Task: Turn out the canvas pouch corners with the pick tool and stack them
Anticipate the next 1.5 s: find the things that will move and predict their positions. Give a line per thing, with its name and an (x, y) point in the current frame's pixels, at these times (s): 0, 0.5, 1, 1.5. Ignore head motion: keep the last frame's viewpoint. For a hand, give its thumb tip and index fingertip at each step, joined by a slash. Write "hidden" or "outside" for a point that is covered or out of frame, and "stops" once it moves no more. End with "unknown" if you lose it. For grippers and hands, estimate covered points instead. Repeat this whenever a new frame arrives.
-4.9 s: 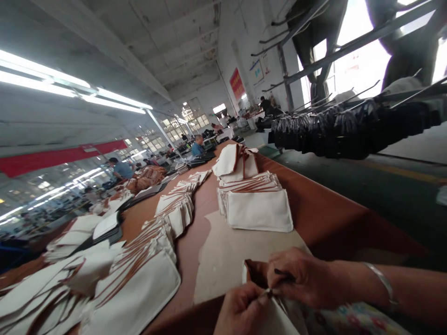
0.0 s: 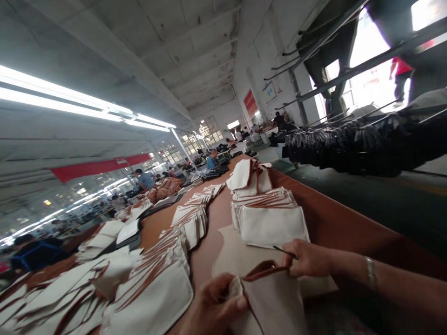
thin dark pick tool: (285, 252) (283, 269) (285, 265) (285, 265)
cream canvas pouch with brown trim: (269, 302) outside (290, 317) (298, 324)
left hand: (258, 309)/(257, 305) (289, 314)/(282, 320) (286, 287)/(285, 313) (289, 300)/(286, 320)
right hand: (289, 276)/(284, 270) (285, 307)/(276, 298) (283, 292)/(282, 294) (292, 304)/(285, 302)

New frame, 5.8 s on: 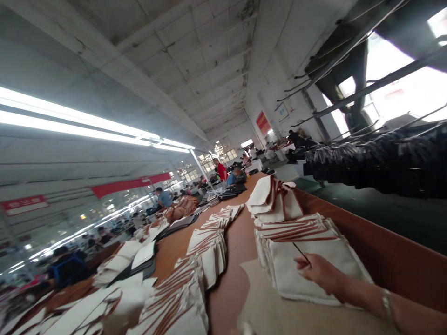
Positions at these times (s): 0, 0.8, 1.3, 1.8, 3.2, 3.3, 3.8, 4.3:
thin dark pick tool: (302, 255) hidden hidden hidden outside outside outside outside
cream canvas pouch with brown trim: (318, 270) outside outside outside outside outside outside outside

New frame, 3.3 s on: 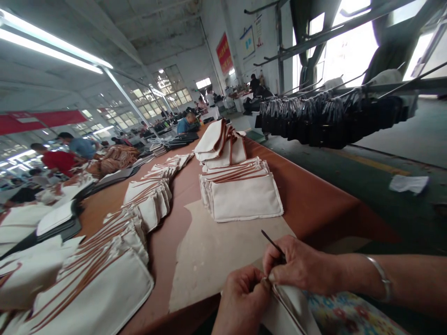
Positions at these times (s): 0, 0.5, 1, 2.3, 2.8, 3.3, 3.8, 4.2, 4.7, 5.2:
thin dark pick tool: (274, 245) (273, 250) (272, 257) (283, 235) (273, 244) (264, 253) (276, 271) (277, 263) (273, 261) (272, 261)
cream canvas pouch with brown trim: (288, 312) (280, 316) (287, 315) (333, 334) outside outside outside outside outside outside
left hand: (272, 283)/(266, 295) (267, 281)/(262, 297) (273, 293)/(267, 313) outside outside outside/(227, 327) outside/(270, 330) (276, 319)/(269, 324) (277, 311)/(265, 319) (276, 300)/(267, 314)
right hand: (277, 281)/(269, 283) (282, 293)/(282, 295) (271, 286)/(284, 293) (288, 293)/(299, 272) outside/(255, 316) (270, 331)/(263, 303) (282, 320)/(273, 310) (278, 304)/(281, 306) (282, 308)/(276, 304) (285, 302)/(279, 302)

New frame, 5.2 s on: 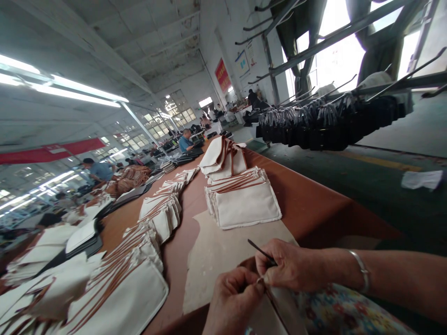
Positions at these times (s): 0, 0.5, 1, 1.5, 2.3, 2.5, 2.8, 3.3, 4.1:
thin dark pick tool: (263, 252) (266, 256) (270, 253) (282, 266) (276, 264) (281, 264) (274, 255) (276, 252) (277, 256)
cream canvas pouch with brown trim: (274, 312) (281, 314) (282, 312) (278, 318) (290, 315) (292, 317) (295, 318) (286, 320) (285, 320)
left hand: (265, 282)/(261, 297) (258, 286)/(264, 299) (256, 286)/(266, 298) unknown
right hand: (272, 284)/(268, 283) (274, 291)/(270, 282) (275, 286)/(270, 284) (278, 289)/(279, 295) (282, 295)/(292, 295) (285, 297)/(288, 295) (278, 293)/(287, 296) (274, 293)/(273, 297) (285, 295)/(280, 300)

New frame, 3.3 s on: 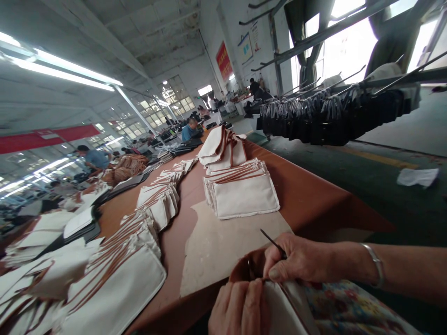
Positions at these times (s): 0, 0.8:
left hand: (254, 293)/(259, 285) (245, 280)/(251, 273)
right hand: (270, 282)/(268, 285) (280, 284)/(275, 287)

